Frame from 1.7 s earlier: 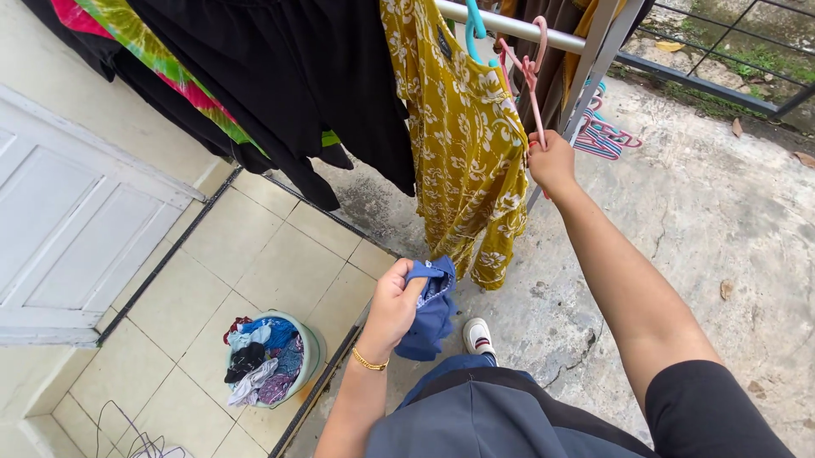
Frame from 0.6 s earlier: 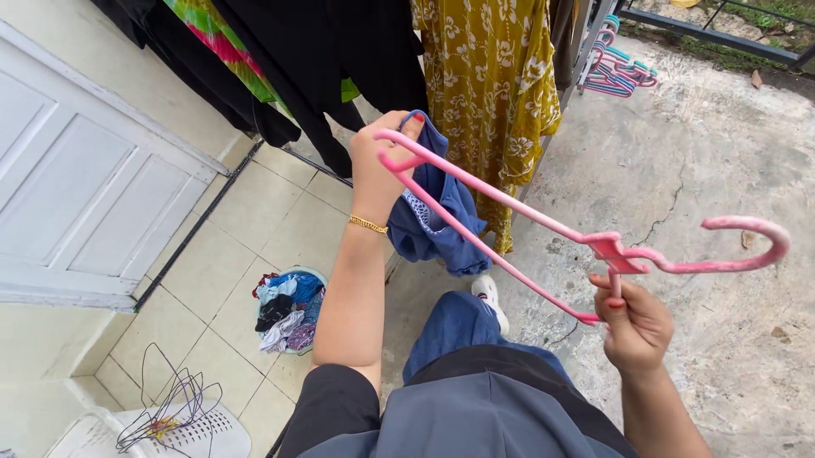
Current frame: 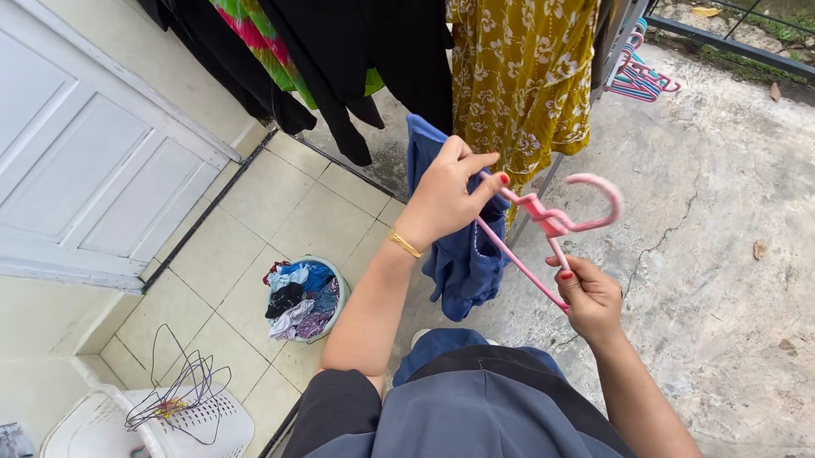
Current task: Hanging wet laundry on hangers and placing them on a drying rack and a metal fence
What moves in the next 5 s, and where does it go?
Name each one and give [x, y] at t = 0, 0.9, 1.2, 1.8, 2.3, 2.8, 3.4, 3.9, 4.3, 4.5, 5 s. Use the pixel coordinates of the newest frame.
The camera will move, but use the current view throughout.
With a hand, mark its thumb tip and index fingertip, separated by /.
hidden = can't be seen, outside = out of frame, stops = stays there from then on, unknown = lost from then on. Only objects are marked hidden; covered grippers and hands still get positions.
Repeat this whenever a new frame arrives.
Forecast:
dark blue child's top: [461, 248] [399, 201] [382, 199] [414, 240] [381, 224] [396, 243] [392, 229] [391, 245] [392, 254] [390, 250] [411, 249]
pink plastic hanger: [548, 220] [494, 84] [430, 89] [403, 154] [413, 168] [419, 154] [360, 155] [356, 171] [372, 175] [386, 172] [373, 178]
left hand: [499, 175]/[492, 156] [365, 81]/[356, 131] [306, 100]/[308, 152] [329, 170]/[330, 213] [357, 143]/[360, 189] [365, 142]/[372, 185] [312, 155]/[331, 197] [308, 160]/[327, 211] [324, 161]/[341, 210] [338, 159]/[352, 207] [325, 169]/[346, 203]
right hand: [565, 268]/[550, 262] [445, 222]/[449, 184] [460, 196]/[463, 183] [634, 160]/[651, 128] [541, 213]/[508, 207] [427, 244]/[430, 241] [452, 241]/[446, 227] [478, 270]/[453, 251] [483, 277]/[442, 245] [452, 293]/[440, 295] [487, 278]/[483, 256]

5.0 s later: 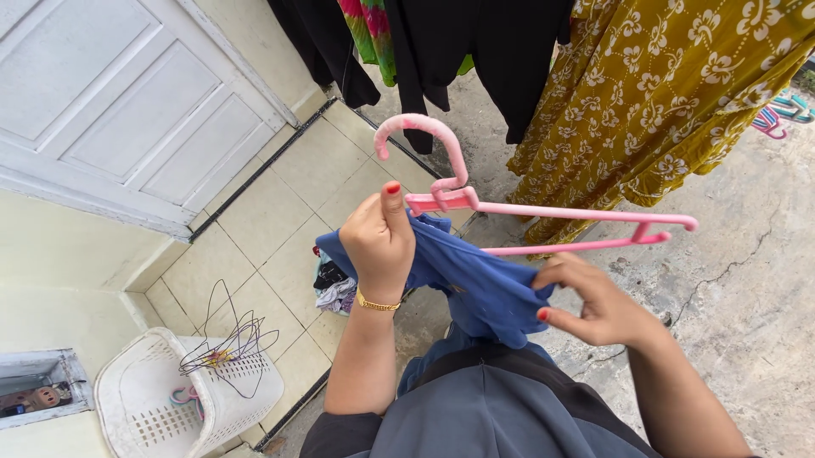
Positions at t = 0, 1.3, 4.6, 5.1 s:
dark blue child's top: [469, 277] [502, 293] [467, 34] [463, 43]
pink plastic hanger: [443, 201] [522, 258] outside outside
left hand: [396, 188]/[408, 222] [476, 253]/[461, 262] outside outside
right hand: [542, 313]/[538, 289] [635, 274]/[622, 260] unknown

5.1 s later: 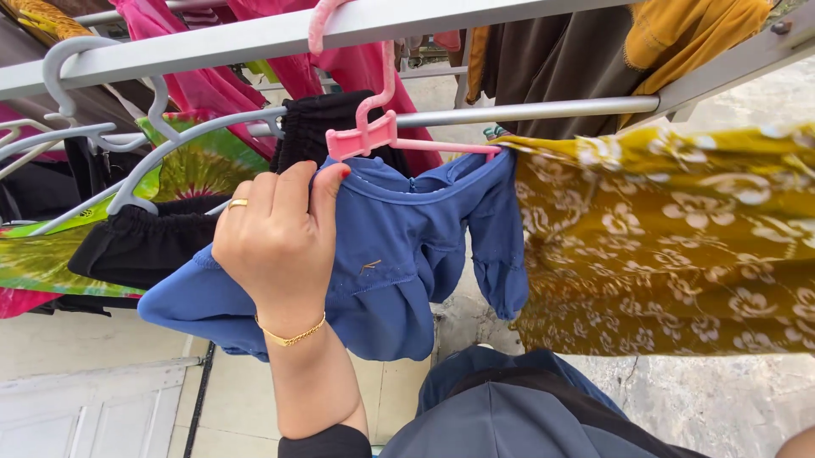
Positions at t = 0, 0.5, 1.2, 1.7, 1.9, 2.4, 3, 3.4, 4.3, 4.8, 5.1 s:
dark blue child's top: [376, 254] [356, 241] stops
pink plastic hanger: [362, 139] [330, 134] [330, 134] [330, 134] [330, 134] [330, 134] hidden hidden hidden hidden hidden
yellow floral dress: hidden [665, 342] [665, 330] [693, 389] [680, 393] [632, 359] [541, 301] [537, 316] [499, 289] stops
teal plastic hanger: hidden [704, 212] [708, 100] [723, 147] [699, 147] [674, 137] [674, 137] hidden hidden hidden hidden
left hand: [339, 164]/[311, 176] [464, 428]/[459, 326] outside outside outside outside outside outside outside outside outside

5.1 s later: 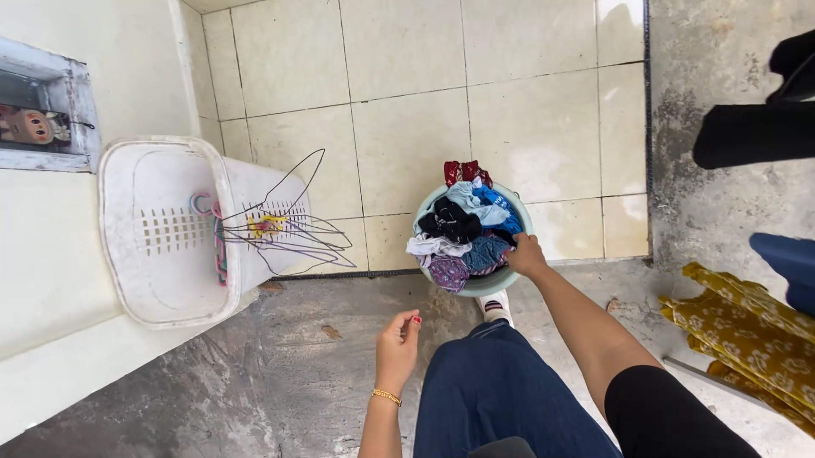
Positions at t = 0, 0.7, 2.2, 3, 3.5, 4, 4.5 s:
bright blue garment with white trim: [498, 207] [484, 189] [523, 246] [436, 313] outside outside hidden
dark red patterned garment: [465, 173] [461, 147] [567, 301] [575, 456] outside outside outside
left hand: [416, 320]/[420, 314] [413, 300]/[417, 297] [446, 306]/[442, 294] [380, 314]/[378, 309] outside/[344, 441] unknown
right hand: [508, 250]/[515, 236] [495, 189]/[490, 181] [577, 243]/[586, 243] [599, 299]/[616, 297] outside outside outside

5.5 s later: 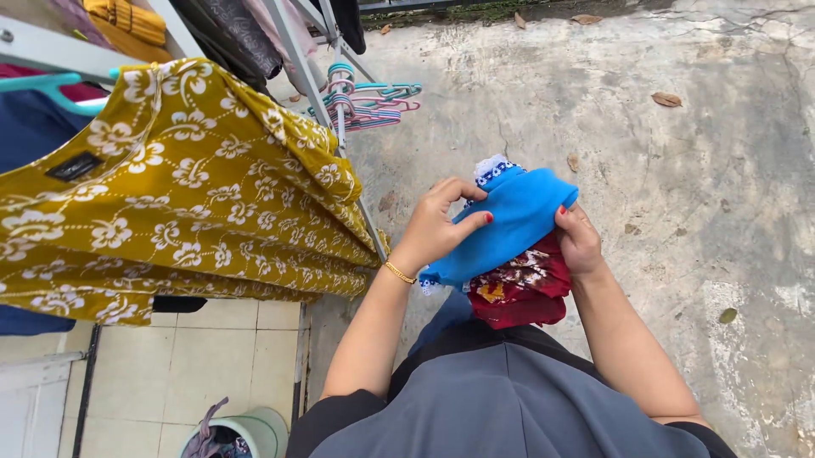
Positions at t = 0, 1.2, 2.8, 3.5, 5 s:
bright blue garment with white trim: [503, 223] [444, 26] [353, 54] [359, 44] [398, 41]
dark red patterned garment: [522, 286] [496, 58] outside outside outside
left hand: [491, 215]/[485, 197] [457, 29]/[427, 29] [375, 54]/[344, 71] [329, 12]/[327, 19] [402, 82]/[406, 79]
right hand: [563, 209]/[547, 189] outside/[442, 9] outside [389, 46]/[372, 54] outside/[377, 4]

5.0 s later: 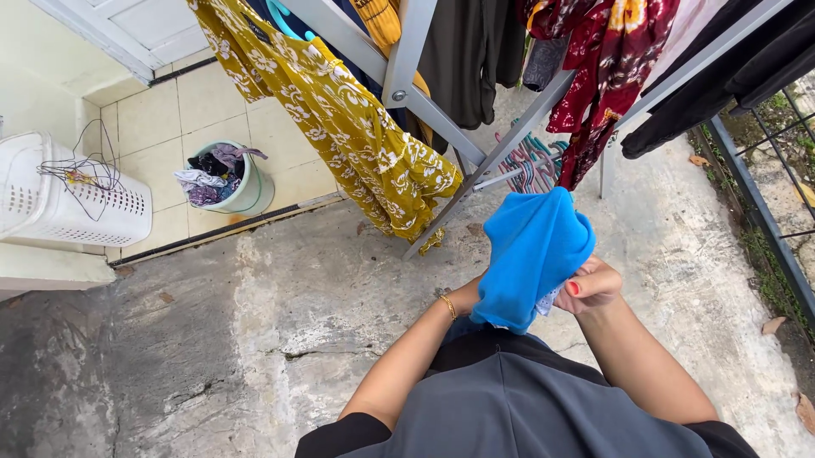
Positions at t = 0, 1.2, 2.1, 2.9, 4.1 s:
bright blue garment with white trim: [532, 254] [515, 274] [492, 262] [418, 274] [528, 259]
light pink plastic hanger: [543, 182] [543, 182] [543, 182] [533, 204] [653, 354]
left hand: [506, 264]/[512, 266] [434, 267]/[411, 230] [452, 283]/[446, 275] [399, 284]/[401, 274] [535, 224]/[515, 235]
right hand: [570, 291]/[541, 228] [560, 271]/[554, 226] [535, 282]/[528, 241] [524, 195]/[536, 178] [699, 390]/[697, 374]

